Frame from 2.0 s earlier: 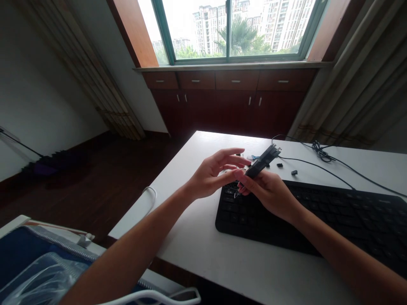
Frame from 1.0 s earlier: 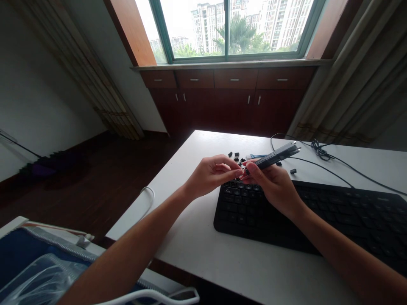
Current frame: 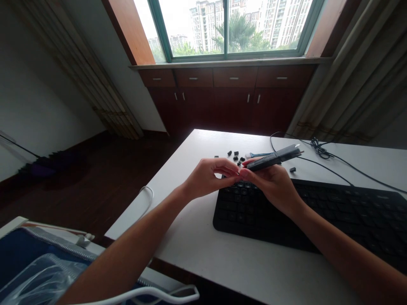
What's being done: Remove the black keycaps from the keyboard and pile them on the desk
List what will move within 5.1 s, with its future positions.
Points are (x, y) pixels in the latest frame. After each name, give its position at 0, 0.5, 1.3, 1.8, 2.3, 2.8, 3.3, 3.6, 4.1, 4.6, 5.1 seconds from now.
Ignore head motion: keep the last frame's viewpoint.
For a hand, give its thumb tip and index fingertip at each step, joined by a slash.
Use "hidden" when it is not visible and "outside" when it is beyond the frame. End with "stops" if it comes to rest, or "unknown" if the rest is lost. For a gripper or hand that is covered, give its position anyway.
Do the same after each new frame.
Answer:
black keycap puller with wire loops: (272, 159) (273, 159) (277, 158) (275, 159) (276, 157) (277, 159) (277, 159) (273, 161) (262, 166) (255, 166) (252, 168)
left hand: (241, 181)/(242, 172) (241, 179)/(240, 170) (239, 177)/(240, 168) (239, 177)/(241, 168) (238, 176)/(242, 172) (234, 178)/(244, 173) (236, 180)/(245, 176) (232, 180)/(237, 169) stops
right hand: (244, 174)/(243, 166) (244, 174)/(244, 166) (246, 169)/(246, 163) (245, 172)/(244, 165) (245, 169)/(243, 164) (245, 170)/(242, 167) (244, 172)/(243, 168) (241, 178)/(240, 174) (237, 190)/(236, 187) stops

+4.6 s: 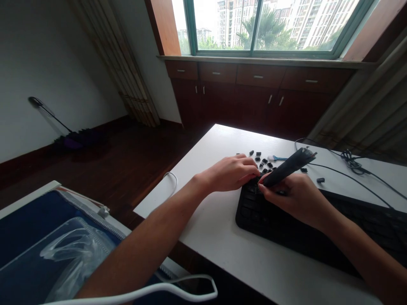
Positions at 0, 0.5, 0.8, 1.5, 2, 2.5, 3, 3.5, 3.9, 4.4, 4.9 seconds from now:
black keycap puller with wire loops: (286, 169) (282, 170) (295, 166) (294, 168) (291, 169) (289, 168) (284, 166) (287, 171) (283, 174) stops
left hand: (255, 176)/(261, 178) (255, 176)/(260, 178) (255, 176)/(261, 178) (254, 176)/(260, 177) (254, 176)/(261, 178) (255, 176)/(261, 177) (254, 176)/(260, 178) (248, 188)/(268, 177) (267, 200)/(281, 179) (266, 191)/(277, 184) (267, 192)/(274, 188)

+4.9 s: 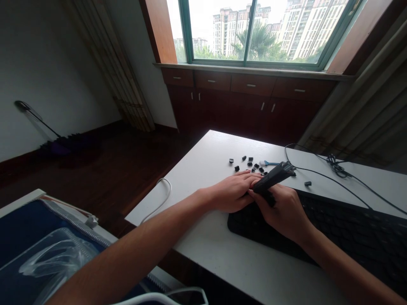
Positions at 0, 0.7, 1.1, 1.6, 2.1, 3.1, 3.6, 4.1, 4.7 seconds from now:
black keycap puller with wire loops: (272, 178) (282, 160) (277, 159) (263, 158) (260, 163) (276, 171) (267, 179) (267, 182) (267, 185)
left hand: (258, 196)/(264, 193) (261, 199)/(265, 188) (261, 181)/(269, 167) (262, 171)/(265, 170) (258, 166)/(254, 165) (250, 174)/(244, 180) (249, 176)/(243, 180) (251, 176)/(245, 181) (261, 203)/(270, 183)
right hand: (254, 193)/(251, 187) (256, 182)/(255, 178) (256, 180)/(252, 174) (253, 185)/(246, 176) (274, 176)/(274, 163) (260, 180)/(261, 180) (254, 187)/(256, 185) (252, 189)/(254, 186) (256, 191)/(252, 186)

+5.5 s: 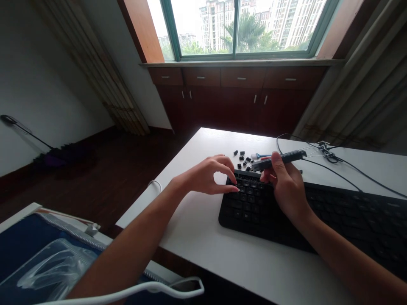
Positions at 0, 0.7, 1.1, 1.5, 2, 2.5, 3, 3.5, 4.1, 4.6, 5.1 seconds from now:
black keycap puller with wire loops: (279, 160) (280, 160) (280, 160) (272, 162) (264, 166) (265, 166) (270, 166) (271, 165) (266, 166) (275, 170) (279, 170)
left hand: (237, 194)/(237, 186) (232, 161)/(229, 161) (232, 157)/(231, 160) (236, 170)/(239, 169) (249, 154)/(251, 158) (244, 149)/(249, 160) (225, 153)/(229, 160) (157, 155)/(166, 160) (189, 166)/(194, 166) (246, 158)/(250, 163) (242, 155)/(246, 165)
right hand: (274, 153)/(263, 162) (277, 153)/(265, 163) (276, 153)/(264, 162) (266, 158)/(256, 163) (259, 161)/(253, 171) (261, 160)/(254, 171) (265, 163)/(257, 167) (264, 163)/(258, 168) (261, 162)/(255, 172) (274, 161)/(265, 175) (276, 160)/(272, 178)

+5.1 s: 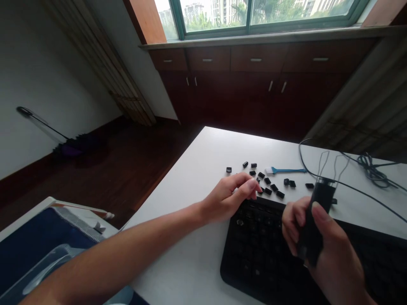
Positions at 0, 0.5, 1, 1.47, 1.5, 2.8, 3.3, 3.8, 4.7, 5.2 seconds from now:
black keycap puller with wire loops: (316, 220) (304, 211) (329, 218) (338, 227) (336, 228) (337, 209) (325, 221) (327, 242) (333, 235) (329, 231)
left hand: (257, 184)/(263, 194) (235, 276)/(275, 221) (221, 304)/(284, 217) (228, 290)/(279, 203) (229, 289)/(278, 203) (229, 280)/(278, 218) (229, 280)/(277, 219) (230, 281)/(278, 220) (232, 279)/(279, 220) (231, 273)/(278, 219)
right hand: (312, 203)/(302, 226) (302, 201)/(288, 210) (326, 211)/(305, 214) (317, 213)/(309, 233) (320, 215)/(308, 233) (310, 225)/(318, 188) (288, 233)/(305, 210) (277, 230)/(280, 216) (276, 236)/(278, 219) (276, 244)/(276, 227)

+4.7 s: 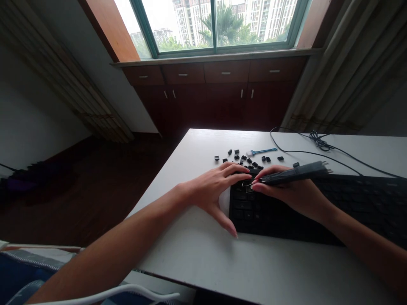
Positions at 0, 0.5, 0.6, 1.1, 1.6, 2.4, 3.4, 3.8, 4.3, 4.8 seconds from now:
black keycap puller with wire loops: (291, 175) (289, 173) (288, 174) (281, 171) (279, 170) (282, 172) (290, 174) (281, 167) (281, 174) (283, 183)
left hand: (231, 236)/(258, 179) (230, 234)/(258, 179) (230, 234)/(258, 179) (230, 234)/(258, 180) (232, 236)/(259, 180) (233, 237)/(259, 180) (257, 210)/(265, 181) (257, 213)/(264, 177) stops
right hand: (257, 188)/(258, 181) (257, 192)/(257, 185) (257, 193)/(256, 185) (254, 194)/(254, 181) (253, 194)/(253, 184) (252, 196)/(255, 186) (252, 188)/(255, 180) (253, 187)/(254, 178) (253, 194)/(250, 188) (252, 195)/(257, 192)

